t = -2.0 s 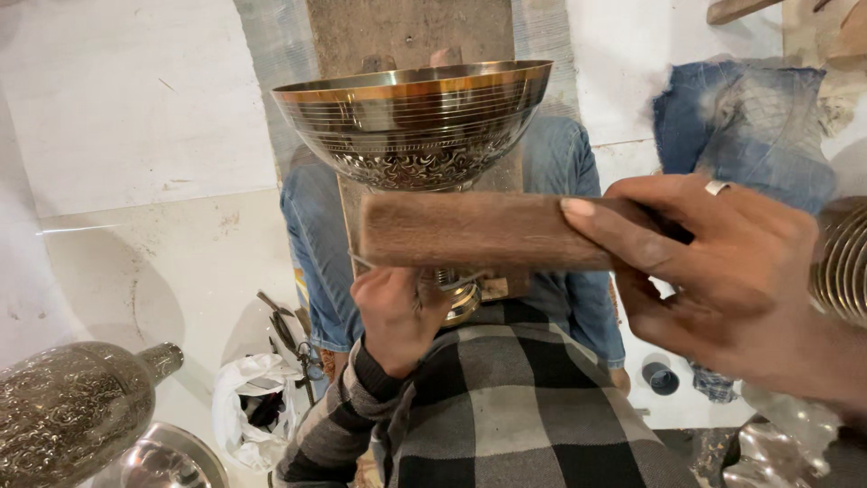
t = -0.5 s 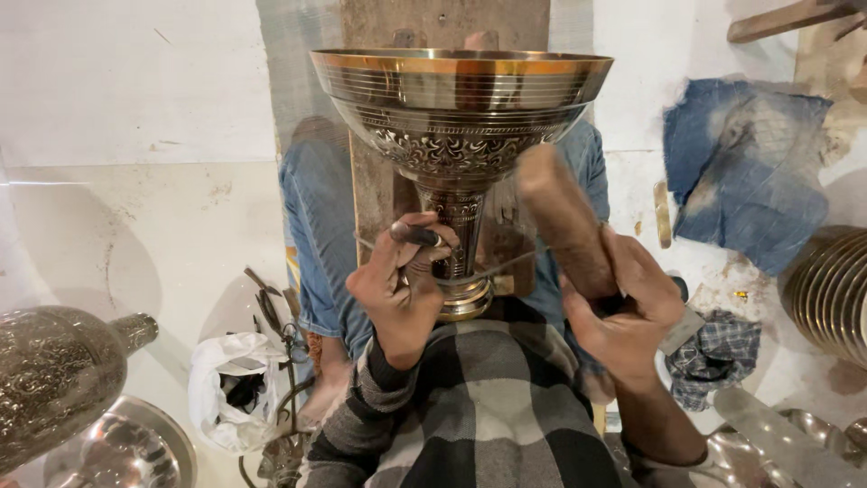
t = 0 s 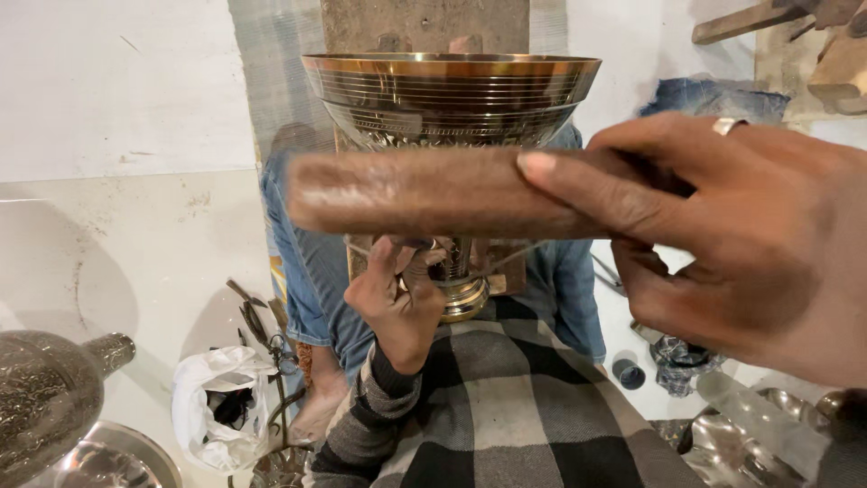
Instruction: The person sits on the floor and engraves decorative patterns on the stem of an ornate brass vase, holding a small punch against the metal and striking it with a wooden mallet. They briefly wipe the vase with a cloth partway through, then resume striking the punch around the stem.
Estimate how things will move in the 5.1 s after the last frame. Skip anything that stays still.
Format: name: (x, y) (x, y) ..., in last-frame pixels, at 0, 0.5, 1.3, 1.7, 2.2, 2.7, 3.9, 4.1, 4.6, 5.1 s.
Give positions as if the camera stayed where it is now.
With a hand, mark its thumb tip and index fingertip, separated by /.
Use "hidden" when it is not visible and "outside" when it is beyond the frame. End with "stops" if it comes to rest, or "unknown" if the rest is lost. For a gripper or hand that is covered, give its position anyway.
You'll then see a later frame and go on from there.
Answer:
wooden mallet stick: (481, 194) (497, 227) (523, 216) (551, 231) (596, 242) (539, 209) (671, 17) (585, 10) (595, 243) (522, 165)
small metal engraving punch: (417, 244) hidden hidden hidden (449, 234) hidden (350, 209) (349, 199) (457, 198) (453, 199)
left hand: (414, 247)/(405, 233) (419, 262)/(420, 252) (422, 278)/(427, 253) (434, 283)/(440, 247) (436, 280)/(448, 219) (434, 275)/(431, 234) (388, 213)/(355, 189) (383, 201)/(352, 178) (437, 215)/(446, 170) (418, 232)/(437, 177)
right hand: (639, 247)/(541, 186) (616, 253)/(525, 199) (630, 256)/(588, 199) (654, 279)/(616, 207) (607, 294)/(626, 238) (644, 250)/(620, 195) (580, 85)/(604, 57) (542, 98)/(593, 78) (525, 261)/(547, 237) (594, 232)/(593, 163)

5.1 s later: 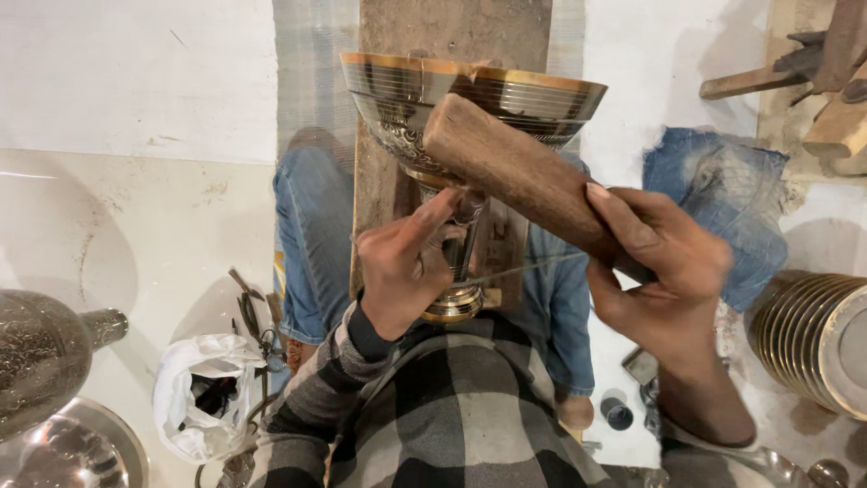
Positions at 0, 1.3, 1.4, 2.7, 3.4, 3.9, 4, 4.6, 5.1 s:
wooden mallet stick: (535, 183) (652, 239) (631, 269) (674, 219) (529, 198) (497, 153) (523, 158) (625, 196) (600, 296)
small metal engraving punch: (465, 210) (506, 213) (512, 221) (498, 217) (465, 223) (445, 227) (448, 225) (475, 229) (534, 260)
left hand: (427, 238)/(453, 186) (441, 251)/(498, 192) (443, 254)/(501, 202) (440, 250)/(492, 192) (434, 240)/(442, 208) (435, 237)/(437, 211) (435, 237)/(440, 213) (441, 271)/(468, 205) (471, 267)/(521, 234)
right hand: (598, 256)/(603, 186) (625, 310)/(653, 244) (610, 319)/(630, 269) (662, 281)/(695, 220) (645, 257)/(578, 178) (616, 247)/(543, 140) (626, 256)/(561, 144) (652, 275)/(655, 191) (604, 337)/(636, 300)

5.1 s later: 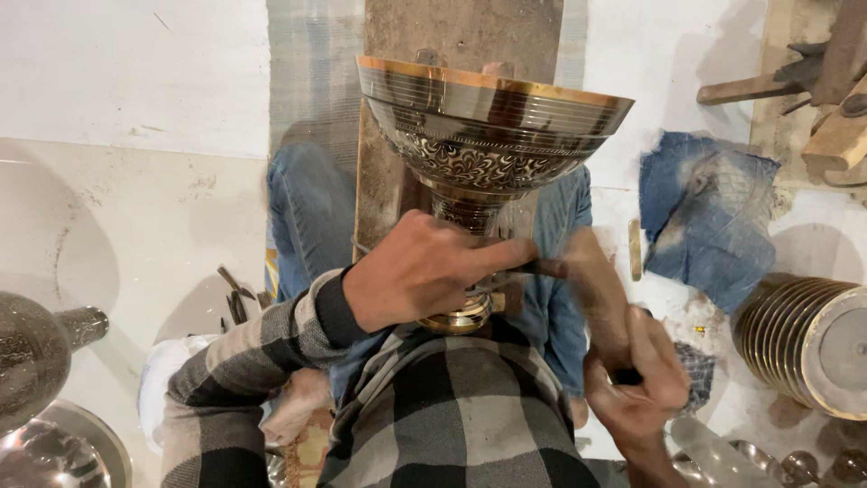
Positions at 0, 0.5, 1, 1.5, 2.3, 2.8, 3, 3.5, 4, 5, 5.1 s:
wooden mallet stick: (600, 301) (614, 292) (658, 197) (548, 214) (558, 212) (610, 282) (601, 296) (604, 338) (699, 242) (586, 162) (551, 220)
small metal engraving punch: (539, 267) (480, 233) (507, 230) (465, 240) (481, 248) (491, 254) (509, 266) (496, 254) (509, 242) (467, 233) (464, 247)
left hand: (474, 272)/(527, 241) (438, 258)/(481, 202) (453, 257)/(497, 208) (443, 243)/(457, 209) (453, 263)/(458, 217) (445, 283)/(495, 231) (466, 275)/(509, 240) (460, 252)/(499, 237) (458, 256)/(501, 221) (453, 249)/(460, 212) (449, 247)/(455, 215)
right hand: (603, 343)/(637, 307) (575, 333)/(604, 303) (684, 285)/(686, 228) (673, 284)/(614, 187) (687, 289)/(621, 193) (671, 341)/(700, 282) (637, 359)/(674, 316) (585, 358)/(623, 344) (645, 309)/(690, 263) (680, 284)/(617, 170) (672, 269)/(580, 179)

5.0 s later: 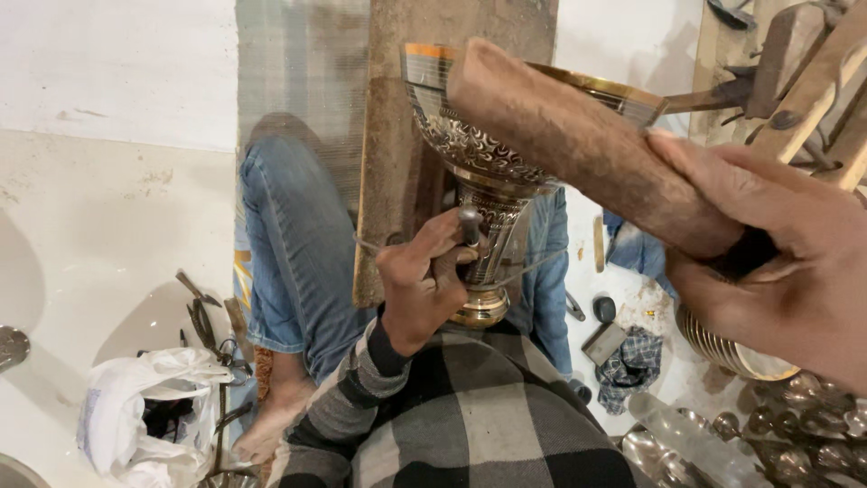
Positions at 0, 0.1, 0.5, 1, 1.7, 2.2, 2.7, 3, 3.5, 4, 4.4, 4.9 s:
wooden mallet stick: (596, 156) (565, 211) (561, 205) (690, 225) (595, 195) (558, 202) (613, 218) (725, 234) (588, 281) (645, 279) (654, 258) (589, 177)
small metal engraving punch: (470, 226) (467, 241) (471, 241) (504, 248) (487, 235) (486, 238) (502, 248) (449, 202) (531, 216) (544, 244) (536, 228) (488, 201)
left hand: (454, 243)/(465, 206) (450, 241)/(460, 209) (456, 248)/(468, 217) (463, 253)/(512, 225) (457, 251)/(483, 208) (459, 249)/(475, 217) (447, 269)/(489, 233) (468, 228)/(467, 190) (477, 219)/(530, 194) (484, 216)/(558, 213) (475, 220)/(539, 202) (463, 223)/(475, 172)
right hand: (678, 268)/(631, 163) (674, 254)/(602, 171) (688, 274)/(644, 177) (695, 315)/(727, 234) (678, 291)/(650, 175) (648, 267)/(605, 180) (650, 273)/(650, 223) (634, 278)/(655, 255) (549, 314)/(562, 298) (593, 312)/(624, 283) (646, 304)/(669, 267) (697, 248)/(663, 141)

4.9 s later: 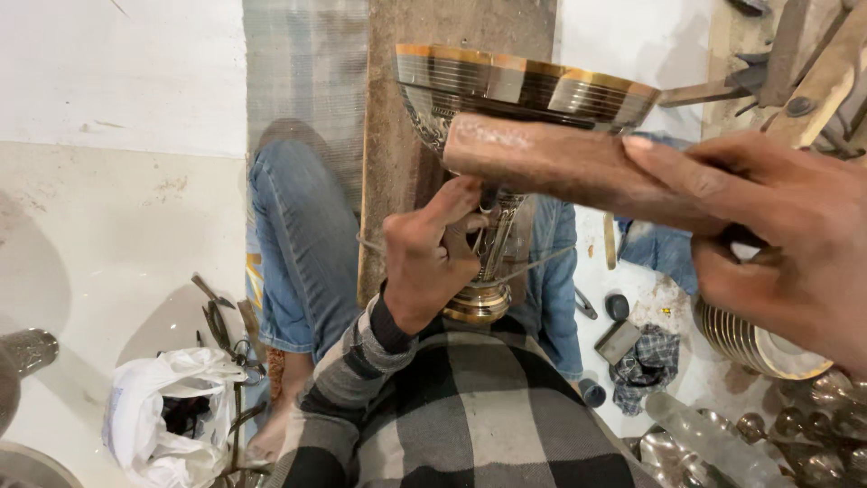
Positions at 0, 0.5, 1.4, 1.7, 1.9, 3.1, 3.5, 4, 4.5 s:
wooden mallet stick: (589, 171) (685, 148) (650, 243) (602, 292) (597, 299) (660, 287) (621, 207) (580, 171) (688, 204)
small metal engraving punch: (488, 198) (510, 207) (524, 213) (541, 245) (544, 254) (539, 247) (500, 211) (492, 203) (529, 218)
left hand: (464, 221)/(474, 169) (488, 223)/(503, 180) (460, 214)/(520, 190) (479, 223)/(539, 220) (488, 224)/(541, 232) (484, 233)/(541, 218) (465, 227)/(495, 190) (469, 208)/(481, 177) (468, 229)/(518, 194)
right hand: (704, 241)/(663, 130) (627, 256)/(646, 201) (627, 290)/(648, 248) (597, 320)/(626, 296) (582, 334)/(618, 310) (666, 323)/(707, 294) (706, 293)/(707, 176) (687, 247)/(636, 147) (662, 265)/(687, 202)

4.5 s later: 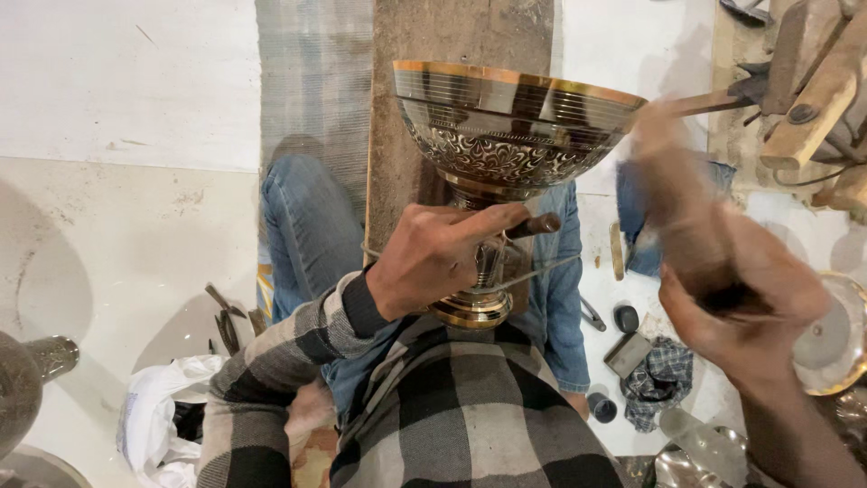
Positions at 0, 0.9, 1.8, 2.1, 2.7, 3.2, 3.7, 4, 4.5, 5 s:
wooden mallet stick: (688, 210) (613, 314) (734, 310) (625, 228) (563, 168) (649, 166) (684, 261) (656, 321) (629, 347) (663, 236)
small metal engraving punch: (528, 226) (539, 272) (517, 260) (488, 227) (453, 207) (522, 228) (526, 246) (534, 268) (533, 299) (495, 241)
left hand: (469, 237)/(517, 202) (483, 243)/(552, 245) (473, 252)/(520, 235) (461, 230)/(492, 204) (457, 228)/(465, 192) (474, 242)/(518, 209) (465, 246)/(527, 223) (481, 250)/(542, 244) (479, 259)/(545, 277) (468, 243)/(497, 220)
right hand: (665, 272)/(687, 209) (612, 353)/(661, 325) (688, 338)/(720, 303) (726, 299)/(700, 195) (691, 220)/(588, 139) (659, 258)/(674, 164) (657, 322)/(690, 270) (649, 346)/(686, 308) (654, 374)/(692, 377) (707, 322)/(682, 235)

